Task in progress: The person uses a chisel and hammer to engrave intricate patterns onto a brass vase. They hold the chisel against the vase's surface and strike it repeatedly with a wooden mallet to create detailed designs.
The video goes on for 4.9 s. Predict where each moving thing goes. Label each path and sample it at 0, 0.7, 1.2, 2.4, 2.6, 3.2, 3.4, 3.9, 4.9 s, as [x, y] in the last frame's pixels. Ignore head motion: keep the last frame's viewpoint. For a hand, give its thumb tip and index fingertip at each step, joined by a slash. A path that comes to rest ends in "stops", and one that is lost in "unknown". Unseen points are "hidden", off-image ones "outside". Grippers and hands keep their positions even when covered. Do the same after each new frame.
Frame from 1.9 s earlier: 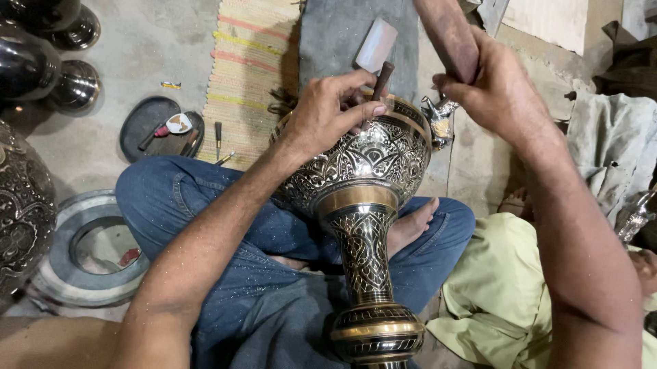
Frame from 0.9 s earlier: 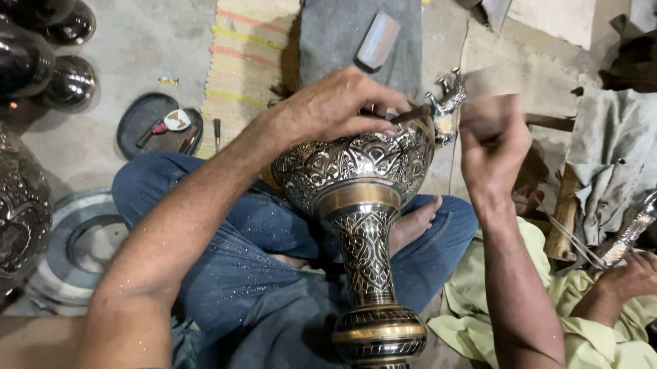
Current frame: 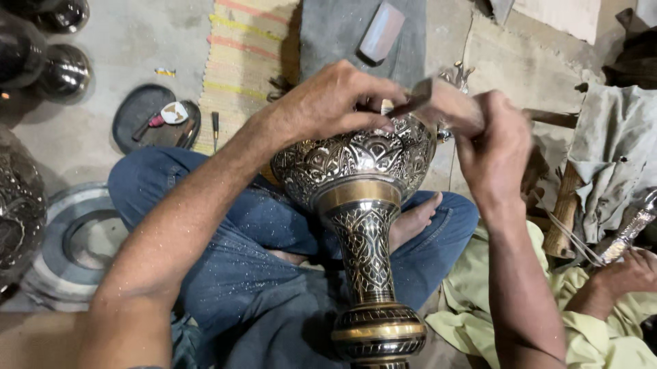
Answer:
small dark metal chisel: [400, 110] [398, 99] [394, 94] [379, 93] [376, 93] [372, 98] [369, 99] [359, 108] [322, 111]
wooden stick mallet: [462, 113] [479, 95] [462, 89] [464, 63] [465, 61] [459, 63] [458, 60] [445, 77] [382, 53]
left hand: [386, 129]/[401, 107] [386, 124]/[396, 94] [383, 122]/[387, 95] [375, 124]/[372, 101] [370, 123]/[373, 100] [372, 128]/[371, 97] [368, 130]/[367, 106] [365, 130]/[363, 107] [340, 127]/[330, 117]
right hand: [460, 115]/[481, 108] [460, 111]/[482, 103] [460, 102]/[479, 84] [449, 95]/[474, 73] [451, 96]/[473, 72] [447, 97]/[462, 69] [448, 90]/[464, 67] [455, 82]/[458, 67] [401, 56]/[401, 25]

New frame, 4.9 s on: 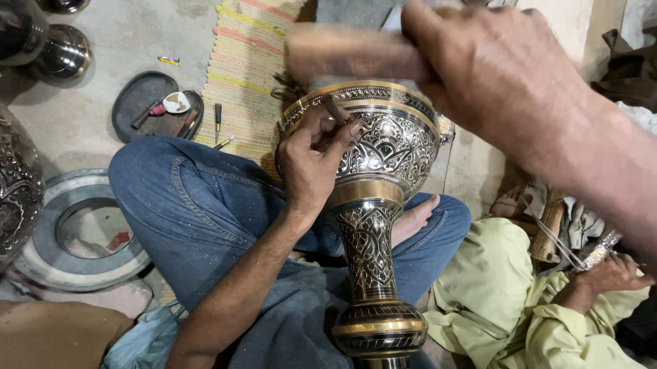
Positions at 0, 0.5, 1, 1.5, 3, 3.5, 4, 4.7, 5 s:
small dark metal chisel: [337, 112] [341, 114] [346, 117] hidden [364, 123] [362, 133] [367, 126] hidden hidden
wooden stick mallet: [406, 58] [467, 70] [430, 83] [466, 91] [460, 93] [475, 106] [463, 98] [459, 119] [452, 120]
left hand: [354, 128]/[344, 118] [362, 135]/[348, 122] [364, 134]/[349, 123] [369, 138]/[354, 127] [374, 145]/[368, 126] [373, 146]/[365, 125] [376, 147]/[372, 129] [372, 155]/[363, 140] [369, 159]/[360, 148]
right hand: [423, 63]/[426, 33] [444, 68]/[441, 42] [448, 84]/[455, 57] [455, 83]/[462, 73] [461, 103]/[473, 85] [473, 101]/[475, 88] [471, 112]/[477, 89] [463, 118]/[468, 102] [457, 114]/[465, 104]

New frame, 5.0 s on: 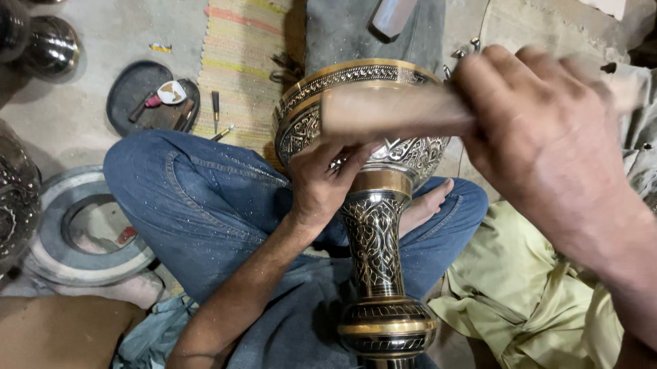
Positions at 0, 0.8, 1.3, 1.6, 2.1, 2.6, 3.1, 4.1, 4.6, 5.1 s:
small dark metal chisel: hidden hidden hidden hidden hidden [398, 123] [426, 137] [433, 151] [438, 161] [430, 167]
wooden stick mallet: [462, 109] [466, 114] [457, 113] [474, 119] [442, 128] [470, 144] [475, 150] [479, 169] [506, 182] [462, 188]
engraved black and brass vase: [373, 180] [373, 181] [372, 180] [373, 180] [374, 178] [379, 184] [387, 184] stops
left hand: [371, 150]/[360, 138] [364, 154]/[360, 144] [370, 152]/[362, 143] [364, 155]/[348, 146] [364, 165]/[352, 159] [399, 155]/[400, 115] [414, 157]/[427, 133] [424, 167]/[439, 143] [424, 173]/[445, 156] [414, 181]/[436, 164]
right hand: [468, 102]/[478, 90] [459, 114]/[481, 85] [464, 105]/[478, 86] [468, 113]/[474, 94] [456, 114]/[470, 102] [465, 175]/[492, 139] [467, 168]/[491, 147] [483, 180]/[502, 177] [478, 182]/[501, 177] [466, 182]/[478, 184]

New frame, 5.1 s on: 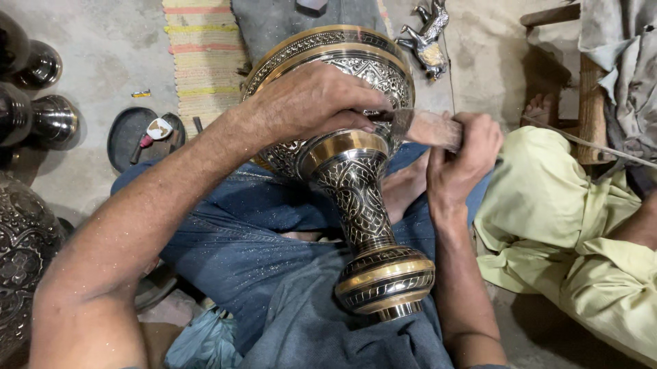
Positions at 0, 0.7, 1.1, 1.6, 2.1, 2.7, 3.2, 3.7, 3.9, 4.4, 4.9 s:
small dark metal chisel: [381, 116] [386, 125] [390, 135] [388, 142] [388, 141] [386, 149] [286, 85] [299, 114] [297, 119] hidden hidden
wooden stick mallet: [439, 131] [464, 137] [450, 150] [440, 150] [443, 151] [437, 162] [412, 116] [407, 49] [391, 41] [421, 31] [417, 41]
engraved black and brass vase: [345, 146] [345, 148] [345, 148] [342, 147] [345, 148] [344, 151] [331, 150] stops
left hand: [371, 135]/[385, 110] [373, 142]/[389, 117] [368, 147]/[380, 125] [366, 151]/[384, 132] [366, 149]/[378, 128] [369, 147]/[386, 139] [312, 99]/[296, 81] [317, 115]/[299, 102] [321, 120]/[307, 114] [314, 127]/[298, 122] [316, 125]/[302, 128]
right hand: [443, 124]/[452, 120] [445, 120]/[466, 118] [444, 130]/[484, 125] [437, 127]/[451, 126] [441, 122]/[452, 124] [442, 127]/[451, 135] [417, 132]/[423, 105] [398, 53]/[411, 26] [382, 56]/[388, 13] [404, 48]/[387, 26] [400, 45]/[400, 29]

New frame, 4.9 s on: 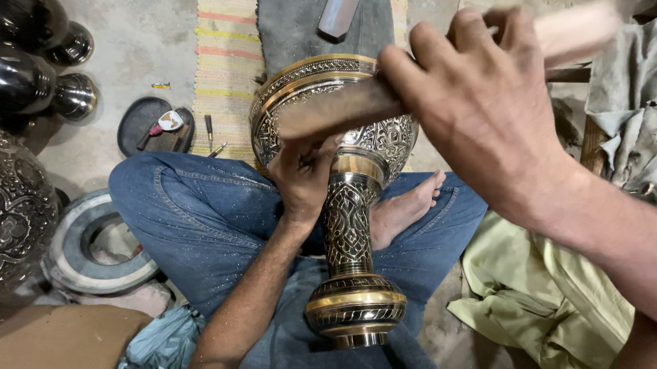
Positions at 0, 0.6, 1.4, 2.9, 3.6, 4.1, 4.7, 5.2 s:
small dark metal chisel: hidden hidden hidden [405, 113] [405, 111] [401, 111] [394, 121] [398, 116]
wooden stick mallet: [436, 80] [437, 96] [459, 109] [445, 112] [456, 98] [454, 105] [448, 115] [452, 106]
engraved black and brass vase: [345, 165] [345, 164] [347, 169] [376, 176] stops
left hand: [333, 139]/[319, 140] [330, 146]/[327, 142] [321, 135]/[309, 128] [400, 132]/[403, 105] [400, 132]/[406, 105] [396, 132]/[398, 104] [394, 137]/[398, 109] [392, 136]/[398, 110]
right hand: [420, 80]/[422, 67] [414, 88]/[421, 82] [441, 96]/[450, 89] [445, 124]/[461, 103] [439, 114]/[452, 95] [457, 119]/[465, 102] [456, 122]/[468, 104] [451, 125]/[461, 107]

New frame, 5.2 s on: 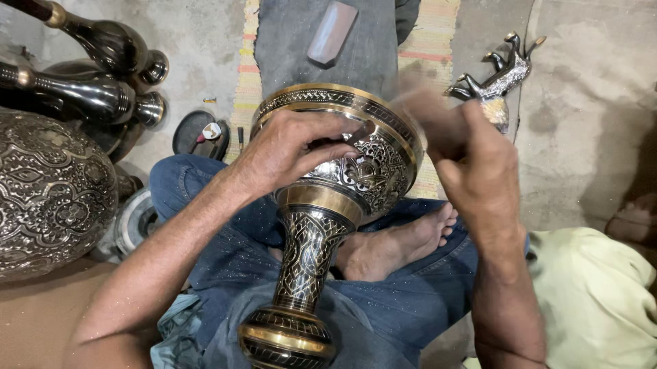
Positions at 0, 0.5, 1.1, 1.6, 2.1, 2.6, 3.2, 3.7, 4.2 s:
small dark metal chisel: [359, 134] [347, 141] [344, 135] [349, 126] [346, 133] [346, 130] [342, 135] [356, 133] [354, 149]
wooden stick mallet: [439, 121] [428, 134] [430, 132] [441, 108] [421, 144] [427, 129] [421, 147] [428, 134] [412, 157]
left hand: [351, 157]/[360, 127] [346, 157]/[352, 132] [345, 153]/[346, 123] [342, 150]/[350, 125] [344, 151]/[351, 130] [342, 152]/[347, 124] [343, 146]/[348, 126] [345, 156]/[352, 130] [348, 164]/[355, 145]
right hand: [440, 144]/[450, 123] [444, 145]/[449, 123] [450, 142]/[452, 124] [430, 145]/[459, 123] [437, 160]/[443, 139] [417, 157]/[440, 131] [443, 163]/[443, 146] [414, 163]/[444, 153] [436, 178]/[433, 158]

